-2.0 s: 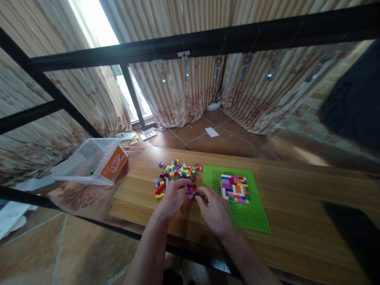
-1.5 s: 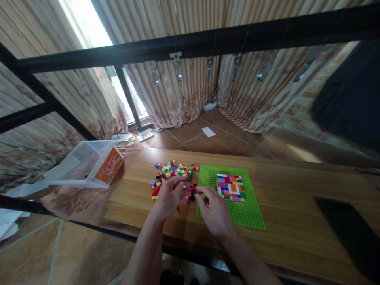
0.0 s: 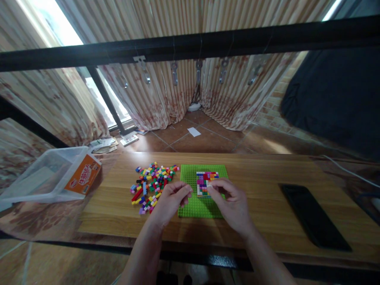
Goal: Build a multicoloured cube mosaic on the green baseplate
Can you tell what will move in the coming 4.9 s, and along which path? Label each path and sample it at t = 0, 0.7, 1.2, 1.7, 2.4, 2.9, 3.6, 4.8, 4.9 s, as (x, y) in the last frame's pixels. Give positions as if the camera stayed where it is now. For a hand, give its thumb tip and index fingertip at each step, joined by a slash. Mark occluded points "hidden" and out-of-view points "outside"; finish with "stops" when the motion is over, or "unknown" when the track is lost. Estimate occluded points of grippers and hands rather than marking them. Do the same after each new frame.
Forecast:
green baseplate with brick mosaic: (207, 190) (207, 190) (207, 190) (207, 190) (204, 189) (210, 198) (213, 202) (216, 200) (216, 200)
small white brick: (208, 186) (227, 192) (221, 194) (220, 194) hidden hidden hidden hidden hidden
left hand: (193, 187)/(192, 197) (196, 192)/(196, 197) (198, 191)/(199, 197) (197, 192)/(200, 197) (161, 189)/(166, 192) (159, 195)/(166, 190) (162, 192)/(166, 186) (202, 198)/(198, 207) (204, 199)/(197, 210)
right hand: (210, 188)/(208, 190) (226, 193)/(226, 194) (221, 194)/(222, 194) (219, 193)/(222, 194) (209, 193)/(209, 183) (210, 201)/(210, 198) (212, 199)/(214, 198) (202, 195)/(197, 195) (203, 196)/(198, 197)

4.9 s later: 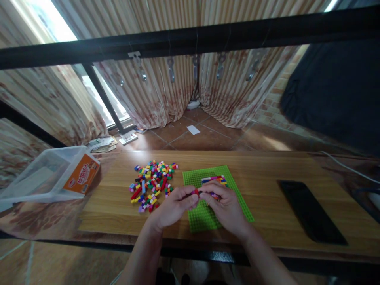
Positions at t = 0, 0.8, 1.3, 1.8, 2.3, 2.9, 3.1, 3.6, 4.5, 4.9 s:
small black brick: (199, 192) (231, 178) (219, 180) (215, 177) (203, 178) hidden hidden hidden hidden hidden
small red brick: (196, 192) (188, 183) (189, 185) (192, 186) (193, 187) (190, 188) stops
small magenta brick: (193, 192) (185, 185) (186, 187) (189, 188) (190, 189) (188, 189) (187, 189) (187, 189) (186, 186) (185, 186)
left hand: (202, 196)/(195, 207) (193, 187)/(189, 196) (194, 188)/(192, 198) (195, 190)/(194, 200) (196, 191)/(195, 200) (194, 191)/(192, 200) (193, 192)/(191, 200) (191, 192)/(190, 200) (193, 187)/(193, 195) (190, 188)/(191, 195)
right hand: (201, 193)/(196, 194) (232, 178)/(227, 174) (222, 184)/(218, 182) (217, 180)/(214, 176) (205, 177)/(204, 179) (204, 178)/(209, 186) (204, 178)/(208, 185) (202, 178)/(207, 186) (199, 185)/(196, 183) (190, 189)/(186, 185)

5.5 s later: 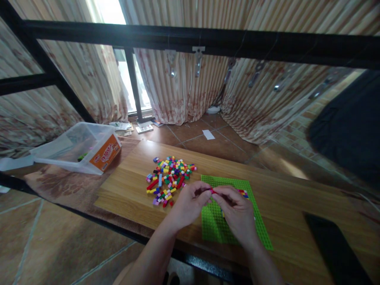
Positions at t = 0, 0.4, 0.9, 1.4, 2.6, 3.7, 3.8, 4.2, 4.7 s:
small red brick: (213, 192) (214, 192) (222, 191) (213, 194) (224, 185) hidden hidden hidden hidden
left hand: (215, 193)/(215, 195) (218, 192)/(215, 196) (216, 191)/(213, 188) (219, 196)/(214, 195) (184, 184)/(186, 184) (189, 181)/(192, 180) (190, 182)/(194, 181) (212, 197)/(216, 187) (221, 203)/(222, 186)
right hand: (213, 195)/(212, 192) (214, 196)/(212, 194) (221, 194)/(220, 189) (216, 196)/(214, 194) (229, 189)/(227, 191) (227, 188)/(229, 190) (229, 189)/(228, 190) (234, 181)/(233, 182) (229, 186)/(226, 187)

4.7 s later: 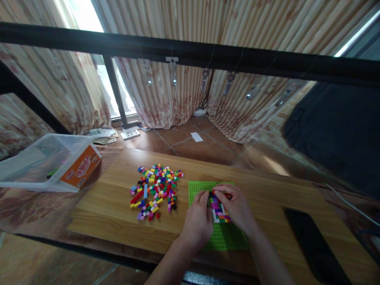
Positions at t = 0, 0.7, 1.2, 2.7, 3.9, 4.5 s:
long red brick: (137, 197) (137, 197) (137, 197) hidden hidden (225, 188)
left hand: (208, 209)/(210, 192) (208, 210)/(210, 193) (209, 215)/(209, 193) (141, 177)/(140, 172) (104, 182)/(100, 177) (198, 185)/(197, 180)
right hand: (215, 191)/(213, 192) (213, 197)/(211, 193) (212, 198)/(209, 195) (176, 211)/(172, 209) (141, 192)/(139, 194) (231, 190)/(226, 189)

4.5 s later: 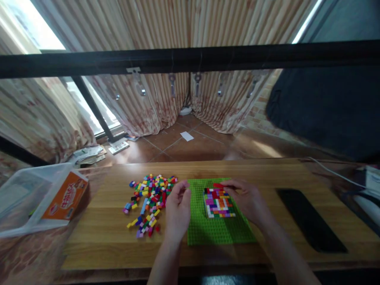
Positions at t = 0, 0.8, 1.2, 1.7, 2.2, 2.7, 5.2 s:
left hand: (191, 189)/(190, 183) (211, 185)/(210, 181) (211, 186)/(211, 182) (211, 186)/(211, 182) (209, 184)/(208, 181) (193, 186)/(192, 183) (144, 192)/(149, 188)
right hand: (225, 186)/(220, 185) (220, 189)/(214, 191) (218, 187)/(213, 188) (217, 186)/(212, 189) (225, 179)/(217, 180) (232, 179)/(226, 180) (147, 196)/(142, 201)

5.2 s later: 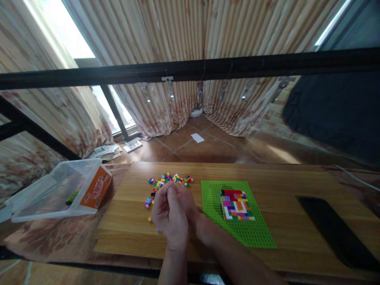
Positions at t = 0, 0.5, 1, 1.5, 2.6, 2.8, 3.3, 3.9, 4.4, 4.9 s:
long light blue brick: hidden (219, 184) (255, 190) (251, 189) (244, 197) (244, 198) stops
left hand: (170, 188)/(172, 184) (189, 186)/(191, 182) (222, 192)/(222, 189) (222, 194)/(222, 189) (224, 201)/(223, 189) (224, 202)/(224, 190) (224, 203)/(225, 190) (224, 202)/(223, 191) (224, 204)/(224, 191) (197, 188)/(201, 186)
right hand: (166, 193)/(162, 197) (222, 185)/(216, 179) (255, 191)/(251, 187) (256, 189)/(251, 194) (246, 191)/(242, 189) (243, 192)/(239, 189) (242, 192)/(237, 191) (245, 191)/(236, 190) (241, 195)/(235, 190) (224, 207)/(220, 204)

